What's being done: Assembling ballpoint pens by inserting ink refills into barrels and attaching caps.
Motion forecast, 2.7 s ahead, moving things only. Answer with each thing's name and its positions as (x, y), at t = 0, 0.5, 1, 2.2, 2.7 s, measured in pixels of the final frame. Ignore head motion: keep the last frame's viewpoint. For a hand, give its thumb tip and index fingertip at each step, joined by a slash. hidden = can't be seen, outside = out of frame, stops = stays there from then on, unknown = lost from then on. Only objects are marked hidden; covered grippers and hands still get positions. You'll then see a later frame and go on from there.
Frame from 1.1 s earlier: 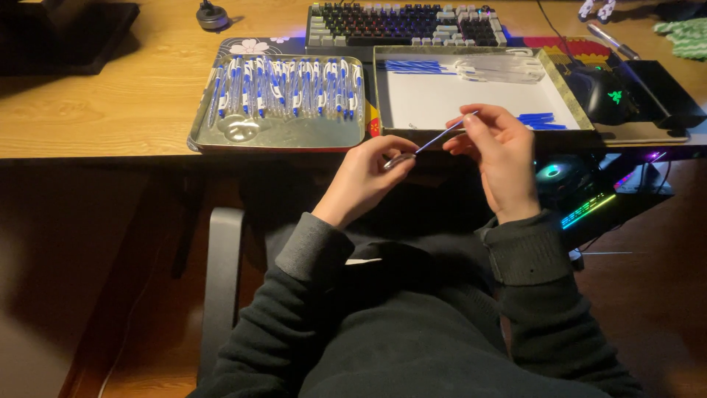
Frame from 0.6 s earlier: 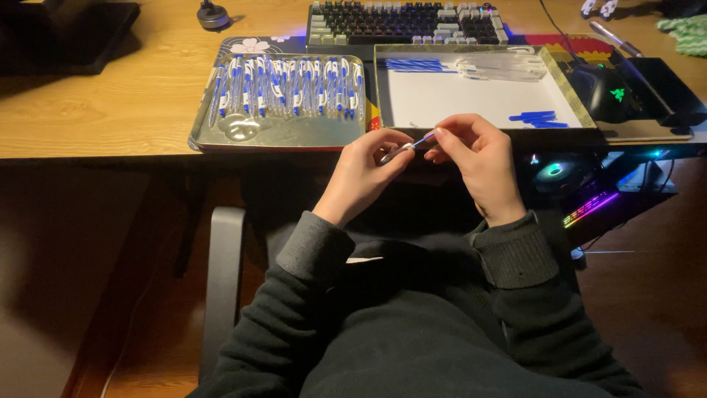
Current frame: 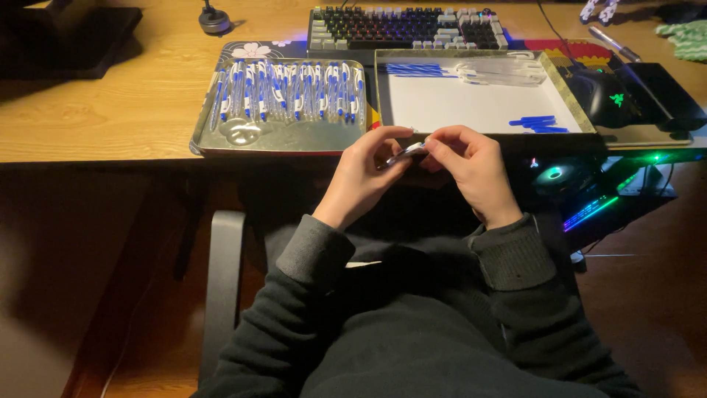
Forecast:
blue pen cap: (524, 123) (524, 123) (524, 123) (524, 123) (541, 123)
right hand: (428, 141)/(429, 138) (422, 153)/(422, 150) (456, 124)/(448, 127) (536, 122)/(533, 119) (535, 124)/(535, 123)

